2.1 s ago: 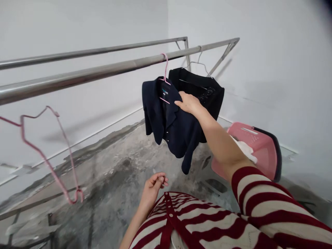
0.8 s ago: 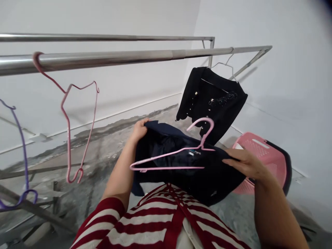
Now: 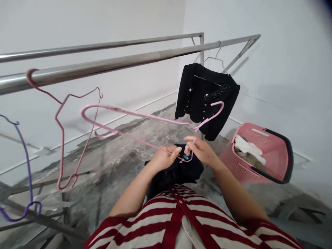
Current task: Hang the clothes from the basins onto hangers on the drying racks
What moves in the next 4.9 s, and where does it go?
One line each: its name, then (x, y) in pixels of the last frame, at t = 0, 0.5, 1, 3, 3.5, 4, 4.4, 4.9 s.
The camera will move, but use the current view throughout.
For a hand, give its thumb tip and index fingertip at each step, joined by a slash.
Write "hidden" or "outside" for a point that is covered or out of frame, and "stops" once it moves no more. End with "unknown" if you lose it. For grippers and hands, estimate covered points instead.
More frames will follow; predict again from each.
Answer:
navy blue jacket: (174, 172) (146, 194) (133, 196) outside (241, 139) stops
light pink hanger: (163, 131) (198, 104) (183, 124) hidden hidden (136, 89) stops
black buttoned cardigan: (207, 99) (207, 99) (207, 99) (207, 99) (207, 99) (208, 96) (214, 94) (204, 136)
white hanger: (214, 65) (214, 65) (214, 65) (214, 65) (214, 65) (214, 65) (226, 68) (213, 107)
left hand: (180, 149)/(175, 159) (167, 175)/(164, 173) (146, 167)/(145, 168) (174, 143)/(172, 143) (168, 145)/(166, 147) (173, 145)/(172, 148) (177, 141)/(173, 142) (173, 120)/(166, 112)
right hand: (189, 146)/(187, 140) (198, 120)/(192, 118) (198, 142)/(188, 139) outside (251, 118)/(254, 114) (219, 70)/(219, 73) (230, 77)/(229, 82) (223, 120)/(220, 122)

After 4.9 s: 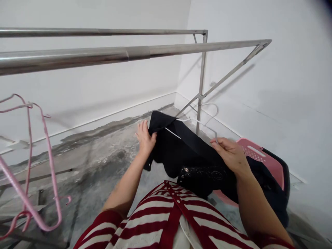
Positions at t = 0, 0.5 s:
black buttoned cardigan: (189, 158) (165, 165)
white hanger: (200, 128) (190, 132)
left hand: (156, 133)/(148, 122) (141, 149)/(144, 150)
right hand: (212, 144)/(209, 145) (188, 130)/(184, 127)

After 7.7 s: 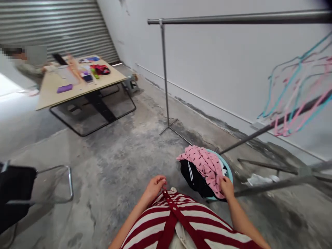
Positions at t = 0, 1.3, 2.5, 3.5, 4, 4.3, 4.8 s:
pink sweater with black dashes: (206, 167) (177, 98) (175, 105) (172, 103) (170, 103) (168, 103) (168, 97)
turquoise hanger: (283, 86) (283, 86) (283, 86) (283, 86) (283, 86) (295, 60) (197, 105)
left hand: (167, 179)/(167, 180) (171, 113)/(172, 101) (168, 102)/(171, 106) (170, 93)/(174, 95) unknown
right hand: (221, 178)/(222, 179) (195, 76)/(195, 76) (184, 103)/(186, 98) (182, 111)/(181, 110) (269, 88)/(284, 81) (266, 80)/(267, 83) (196, 96)/(198, 97)

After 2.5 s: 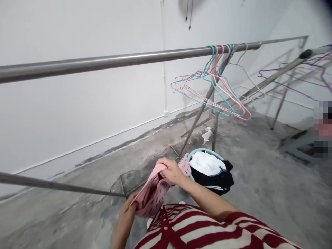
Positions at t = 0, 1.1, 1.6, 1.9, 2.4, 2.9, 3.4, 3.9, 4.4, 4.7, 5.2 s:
pink sweater with black dashes: (156, 188) (147, 193) (144, 200) (142, 204) (134, 202) (139, 182) (129, 194) (141, 192) (147, 193) (135, 197) (130, 194)
turquoise hanger: (201, 86) (201, 86) (201, 86) (196, 79) (182, 157) (165, 184) (165, 184) (173, 182) (185, 182) (181, 178) (160, 160)
left hand: (140, 202)/(145, 197) (126, 192)/(130, 182) unknown
right hand: (164, 171)/(155, 165) (170, 179)/(166, 179) (217, 102)/(219, 93) (208, 98)/(206, 99) (183, 155)/(180, 151) (162, 182)/(161, 180) (168, 178)/(166, 178) (175, 177)/(172, 177) (190, 176)/(187, 175) (183, 173)/(180, 173) (176, 156)/(173, 155)

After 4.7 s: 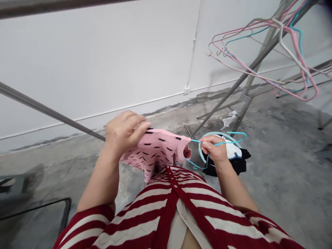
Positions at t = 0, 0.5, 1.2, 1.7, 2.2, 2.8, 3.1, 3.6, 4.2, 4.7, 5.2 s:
pink sweater with black dashes: (156, 149) (151, 146) (142, 151) (157, 148) (159, 150) (158, 146) (164, 149) (160, 150) (158, 145) (153, 145) (140, 140)
turquoise hanger: (197, 147) (178, 128) (142, 127) (136, 132) (146, 136) (126, 134) (126, 133) (145, 138) (166, 117) (150, 113) (80, 91)
left hand: (152, 126)/(148, 128) (152, 128)/(150, 130) (124, 134)/(123, 133) (131, 142)/(134, 143) (138, 142)/(139, 138) (117, 139)/(121, 137) (117, 138)/(120, 133) (136, 142)/(140, 137) (99, 143)/(104, 148) (98, 142)/(101, 140) (111, 161)/(115, 158)
right hand: (201, 142)/(197, 142) (194, 128)/(190, 128) (178, 133)/(177, 131) (188, 126)/(189, 125) (190, 127)/(190, 128) (201, 136)/(200, 128) (205, 130)/(207, 126) (183, 139)/(181, 138) (197, 128)/(197, 126) (181, 134)/(183, 132) (122, 141)/(131, 130)

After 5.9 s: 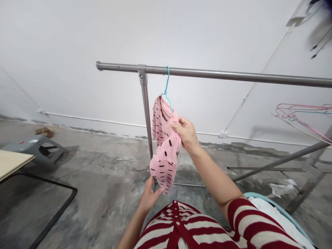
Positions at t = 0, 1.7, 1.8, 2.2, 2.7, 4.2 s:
pink sweater with black dashes: (166, 144) (198, 140) stops
turquoise hanger: (167, 97) hidden hidden hidden (183, 94) (183, 94)
white shirt with blue collar: (275, 216) hidden (289, 213) (307, 201) (295, 187) (286, 202)
left hand: (162, 187)/(156, 175) (213, 208)/(211, 213) (215, 212)/(212, 218) (231, 212)/(223, 205) (261, 167)/(254, 168) (252, 190)/(252, 187)

